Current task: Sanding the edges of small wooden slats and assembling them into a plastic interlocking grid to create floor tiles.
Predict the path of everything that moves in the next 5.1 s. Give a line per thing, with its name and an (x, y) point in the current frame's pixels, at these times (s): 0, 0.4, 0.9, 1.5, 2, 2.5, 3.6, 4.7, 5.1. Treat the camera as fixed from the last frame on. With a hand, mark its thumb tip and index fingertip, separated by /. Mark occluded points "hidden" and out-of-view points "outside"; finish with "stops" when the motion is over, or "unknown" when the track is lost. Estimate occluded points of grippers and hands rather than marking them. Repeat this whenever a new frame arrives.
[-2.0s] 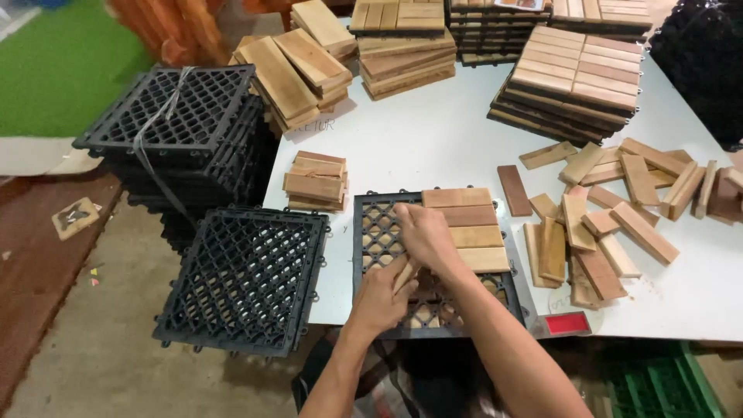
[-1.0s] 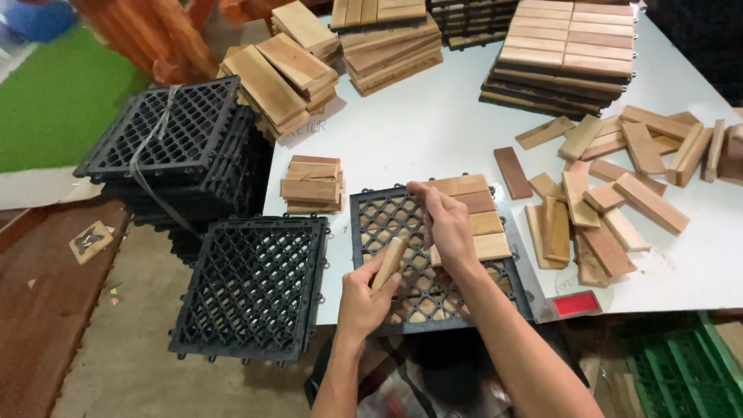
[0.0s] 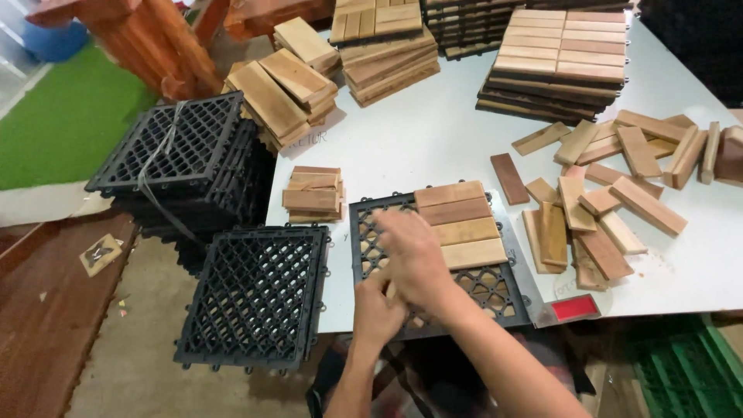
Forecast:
light wooden slat: (392, 286) (398, 274) (403, 284) (405, 274) (406, 294) (399, 292) (407, 292) (400, 286) (389, 283)
brown sandpaper disc: (418, 222) (425, 213) (414, 231) (411, 234) (413, 240) (417, 235) (413, 250) (420, 242) (402, 278)
left hand: (407, 281)/(403, 297) (410, 281)/(413, 267) (401, 260)/(416, 262) (408, 271)/(403, 288) (407, 271)/(415, 260) (397, 269)/(404, 260) (411, 275)/(416, 266) (394, 269)/(399, 263) (383, 259)/(388, 257)
right hand: (387, 235)/(373, 216) (437, 191)/(425, 169) (422, 240)/(404, 220) (427, 223)/(399, 224) (425, 218)/(395, 216) (432, 210)/(403, 213) (421, 226)/(399, 226) (430, 214)/(411, 201) (411, 307)/(403, 276)

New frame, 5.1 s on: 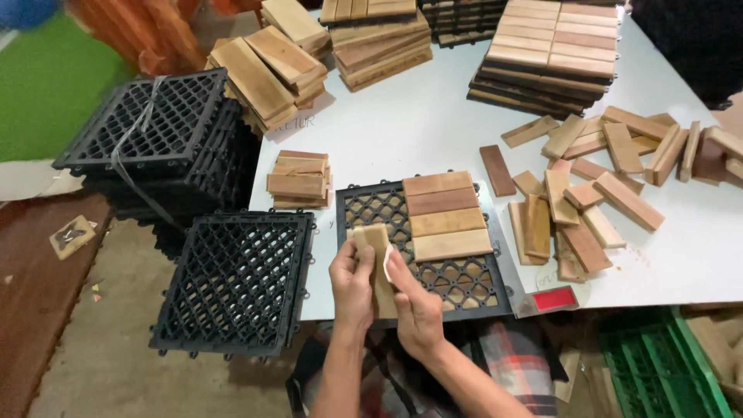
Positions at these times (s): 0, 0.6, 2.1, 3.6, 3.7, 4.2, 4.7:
light wooden slat: (376, 269) (392, 281) (390, 279) (389, 273) (395, 271) (400, 284) (387, 276)
brown sandpaper disc: (389, 265) (406, 241) (400, 240) (402, 234) (406, 229) (410, 234) (423, 236)
left hand: (370, 245)/(376, 243) (388, 251)/(394, 254) (401, 268)/(395, 268) (393, 249)/(394, 250) (401, 251)/(398, 250) (407, 263)/(404, 258) (387, 248)/(387, 245)
right hand: (397, 294)/(390, 263) (415, 250)/(409, 220) (405, 235)/(388, 217) (407, 263)/(405, 230) (414, 250)/(408, 223) (426, 239)/(409, 227) (438, 244)/(426, 214)

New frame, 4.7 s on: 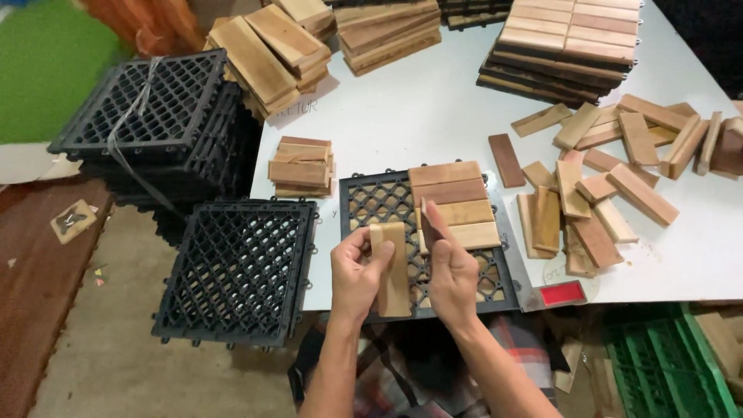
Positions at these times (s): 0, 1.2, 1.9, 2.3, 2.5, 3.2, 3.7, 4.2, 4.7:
light wooden slat: (391, 269) (369, 257) (371, 243) (416, 278) (395, 272) (384, 254) (387, 266) (381, 264) (381, 274)
brown sandpaper disc: (430, 229) (420, 252) (447, 244) (453, 220) (437, 199) (407, 203) (401, 212) (403, 225) (424, 224)
left hand: (391, 241)/(391, 237) (364, 227)/(362, 228) (334, 228)/(328, 214) (419, 300)/(399, 256) (388, 252)/(391, 235) (383, 239)/(363, 207) (388, 251)/(385, 228) (385, 257)/(383, 242) (382, 262)/(380, 248)
right hand: (445, 237)/(432, 206) (448, 258)/(427, 266) (478, 245)/(453, 235) (485, 227)/(459, 205) (472, 205)/(446, 178) (422, 257)/(411, 230) (422, 222)/(426, 215) (405, 228)/(384, 206) (428, 216)/(408, 202)

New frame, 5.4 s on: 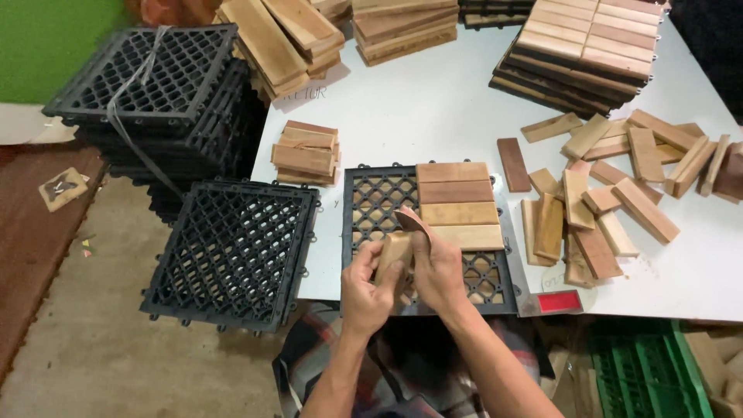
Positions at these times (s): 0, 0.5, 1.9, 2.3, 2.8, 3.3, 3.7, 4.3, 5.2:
light wooden slat: (392, 265) (387, 269) (396, 276) (386, 266) (397, 276) (401, 277) (405, 295) (398, 286) (405, 274)
brown sandpaper disc: (414, 228) (443, 225) (428, 243) (430, 238) (425, 246) (432, 255) (419, 259) (419, 276) (442, 266)
left hand: (400, 264)/(396, 249) (390, 262)/(387, 246) (401, 276)/(400, 266) (395, 267)/(390, 260) (401, 284)/(404, 267) (412, 280)/(412, 269) (408, 286)/(403, 295) (419, 290)/(407, 293) (415, 277)/(412, 266)
right hand: (419, 231)/(401, 212) (456, 224)/(436, 219) (428, 239)/(403, 232) (434, 237)/(407, 223) (430, 244)/(413, 235) (444, 247)/(419, 237) (415, 260)/(401, 238) (428, 277)/(407, 272) (459, 269)/(437, 261)

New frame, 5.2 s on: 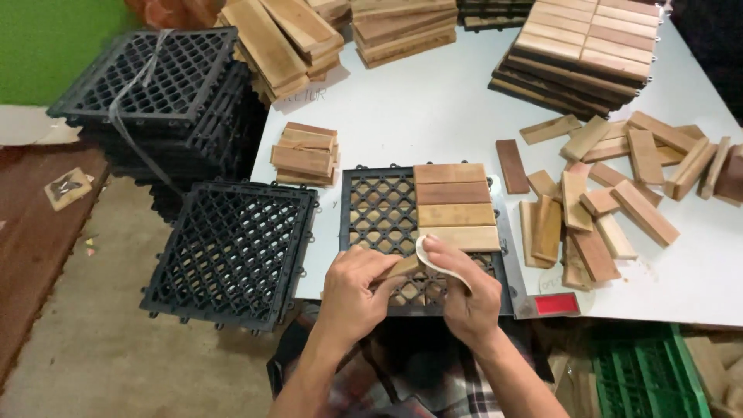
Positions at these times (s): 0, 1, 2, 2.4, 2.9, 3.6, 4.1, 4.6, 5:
light wooden slat: (397, 271) (394, 272) (374, 257) (385, 263) (397, 283) (412, 262) (352, 223) (355, 235) (361, 234)
brown sandpaper disc: (434, 262) (424, 256) (399, 286) (402, 252) (409, 242) (448, 218) (379, 261) (424, 249) (384, 253)
left hand: (407, 273)/(405, 263) (404, 278)/(397, 266) (366, 226)/(349, 203) (379, 232)/(359, 210) (394, 250)/(376, 224) (402, 280)/(387, 267) (341, 207)/(330, 187) (337, 221)/(325, 195) (347, 218)/(330, 198)
right hand: (451, 266)/(429, 257) (421, 249)/(409, 255) (399, 307)/(395, 269) (405, 275)/(403, 232) (417, 257)/(409, 220) (467, 222)/(462, 200) (384, 286)/(377, 250) (442, 246)/(429, 222) (391, 274)/(377, 242)

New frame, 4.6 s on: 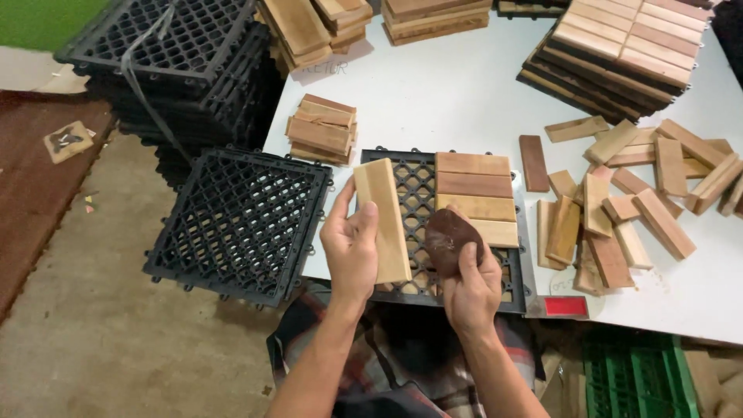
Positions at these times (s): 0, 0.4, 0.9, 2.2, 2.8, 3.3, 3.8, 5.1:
light wooden slat: (383, 221) (387, 220) (394, 234) (386, 232) (389, 218) (396, 223) (399, 229) (390, 222)
brown sandpaper disc: (452, 243) (413, 242) (441, 232) (420, 265) (447, 261) (431, 257) (448, 265) (397, 248)
left hand: (367, 204)/(355, 176) (376, 203)/(359, 180) (385, 216)/(369, 194) (374, 215)/(365, 212) (376, 197)/(375, 206) (383, 199)/(386, 212) (386, 205)/(387, 218) (389, 220)/(373, 209)
right hand: (471, 242)/(459, 215) (419, 265)/(406, 231) (457, 220)/(433, 205) (414, 277)/(420, 256) (444, 282)/(457, 256) (427, 272)/(426, 254) (443, 287)/(451, 264) (418, 264)/(443, 215)

